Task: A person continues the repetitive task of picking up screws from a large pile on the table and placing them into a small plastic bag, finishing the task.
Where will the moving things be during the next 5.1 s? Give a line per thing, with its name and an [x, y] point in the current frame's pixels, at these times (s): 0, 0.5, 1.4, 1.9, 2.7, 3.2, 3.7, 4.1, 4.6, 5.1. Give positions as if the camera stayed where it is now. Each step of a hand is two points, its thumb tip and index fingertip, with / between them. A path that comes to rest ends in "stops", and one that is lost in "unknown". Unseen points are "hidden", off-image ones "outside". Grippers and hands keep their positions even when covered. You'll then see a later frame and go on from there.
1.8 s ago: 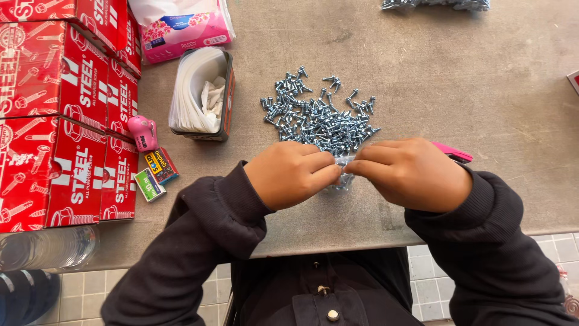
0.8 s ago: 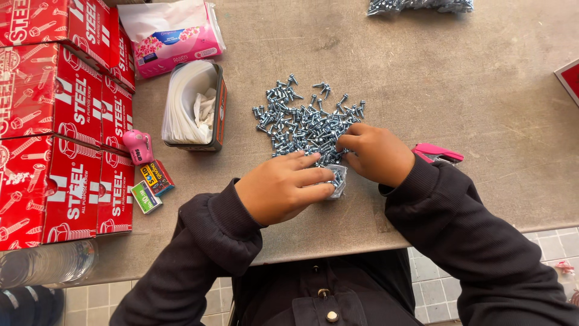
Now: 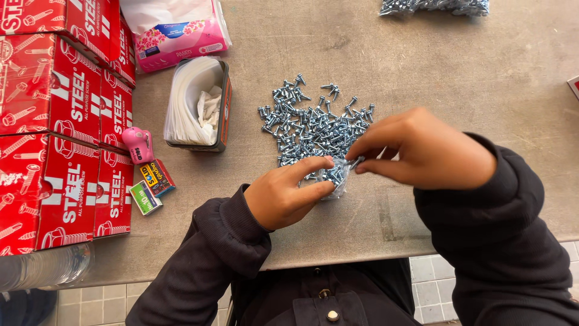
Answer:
left hand: [319, 189]/[330, 186] [324, 193]/[333, 191] [326, 200]/[332, 181] [324, 195]/[332, 193] [320, 193]/[332, 190] [323, 200]/[331, 197] stops
right hand: [356, 172]/[350, 163] [353, 167]/[333, 145] [352, 182]/[332, 176] [370, 147]/[361, 142] [356, 158]/[348, 157] [359, 155]/[361, 152] [349, 178]/[344, 175] [362, 170]/[355, 141] [355, 156]/[359, 150] [352, 152]/[357, 149]

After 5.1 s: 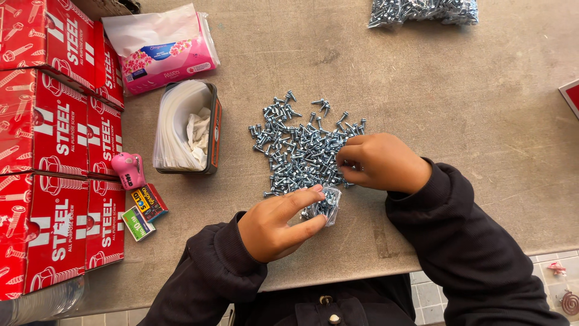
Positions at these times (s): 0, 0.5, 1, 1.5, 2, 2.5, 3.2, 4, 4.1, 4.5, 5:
right hand: [342, 168]/[348, 165] [335, 205]/[328, 202] [341, 166]/[336, 155] [342, 168]/[343, 161] [346, 162]/[350, 160] [334, 206]/[328, 211] [357, 188]/[356, 170] [346, 192]/[343, 195] [341, 208]/[338, 214] [357, 170]/[350, 162] [350, 181]/[354, 176]

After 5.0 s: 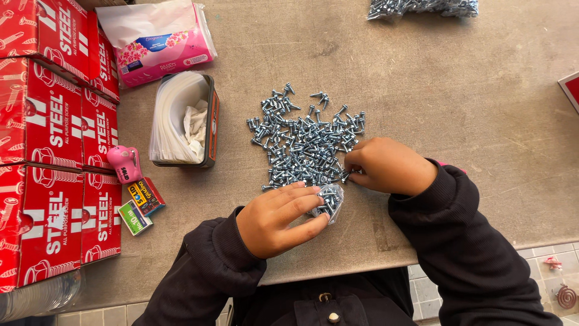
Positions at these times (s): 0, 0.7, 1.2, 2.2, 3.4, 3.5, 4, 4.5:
right hand: [350, 176]/[354, 170] [347, 193]/[349, 193] [353, 182]/[350, 167] [349, 168]/[343, 160] [338, 205]/[334, 202] [344, 186]/[340, 185] [353, 152]/[354, 143] [361, 150]/[365, 145]

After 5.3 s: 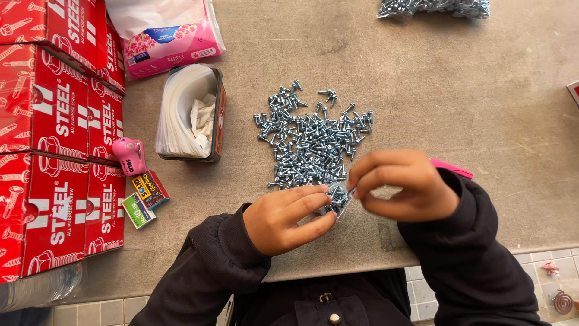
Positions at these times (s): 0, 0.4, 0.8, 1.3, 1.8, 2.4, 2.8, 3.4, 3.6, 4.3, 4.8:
small clear plastic bag of screws: [337, 199] [335, 198] [338, 202] [341, 212] [340, 209] [351, 227] [363, 235] [371, 235] [383, 239] [372, 229] [363, 220]
left hand: [327, 215]/[333, 218] [328, 215]/[333, 218] [337, 216]/[331, 214] [326, 218]/[329, 219] [324, 213]/[320, 224] [336, 225]/[330, 234] [343, 232]/[335, 241] [352, 235]/[344, 244] [363, 238]/[352, 244] [358, 229]/[349, 239] [343, 218]/[342, 223]
right hand: [351, 192]/[354, 200] [350, 204]/[346, 202] [363, 202]/[363, 211] [345, 208]/[335, 193] [349, 197]/[348, 201] [375, 234]/[374, 230] [382, 234]/[392, 235] [387, 237]/[401, 235] [402, 238]/[410, 238] [396, 226]/[403, 232] [390, 215]/[391, 213]

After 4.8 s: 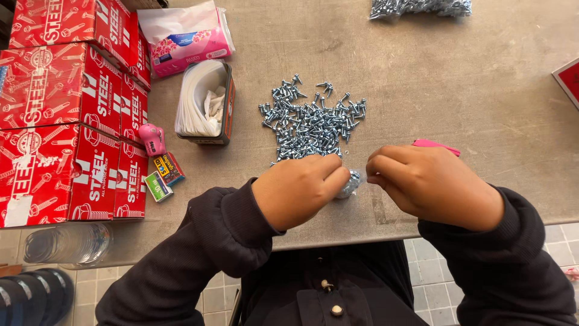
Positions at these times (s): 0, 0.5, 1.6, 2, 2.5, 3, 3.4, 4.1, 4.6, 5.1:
small clear plastic bag of screws: [349, 183] [341, 180] [334, 180] [333, 188] [333, 194] [343, 169] [343, 172] [337, 167] [334, 172] [335, 173]
left hand: [332, 182]/[331, 185] [347, 180]/[350, 159] [337, 158]/[338, 156] [337, 163]/[338, 157] [341, 175]/[340, 157] [343, 170]/[343, 155] [344, 166]/[340, 150] [337, 148]/[337, 143] [325, 151]/[331, 156] [326, 158]/[333, 155]
right hand: [372, 178]/[374, 176] [358, 179]/[360, 149] [348, 170]/[351, 160] [350, 163]/[353, 164] [349, 169]/[351, 149] [357, 168]/[366, 159] [355, 161]/[363, 152] [350, 162]/[355, 137] [351, 155]/[356, 160] [357, 154]/[356, 157]

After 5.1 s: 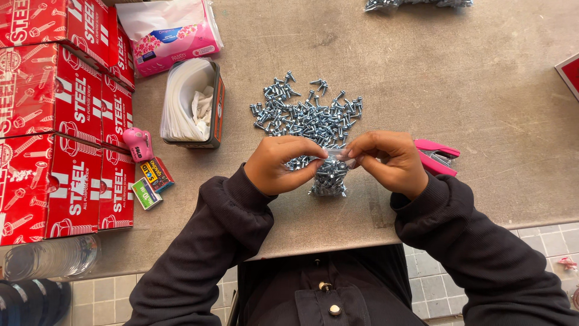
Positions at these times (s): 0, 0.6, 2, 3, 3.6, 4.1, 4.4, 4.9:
small clear plastic bag of screws: [329, 176] [328, 177] [328, 181] [326, 183] [331, 184] [336, 185] [339, 181] [353, 179]
left hand: [320, 160]/[327, 158] [317, 154]/[324, 155] [307, 170]/[321, 173] [312, 179]/[321, 177] [318, 173]/[323, 169] [335, 175]/[338, 172] [340, 167]/[341, 164] [354, 161]/[356, 159]
right hand: [353, 155]/[352, 158] [349, 160]/[354, 159] [354, 165]/[350, 176] [352, 180]/[345, 180] [355, 174]/[351, 172] [358, 176]/[356, 175] [386, 169]/[393, 160] [411, 171]/[421, 160]

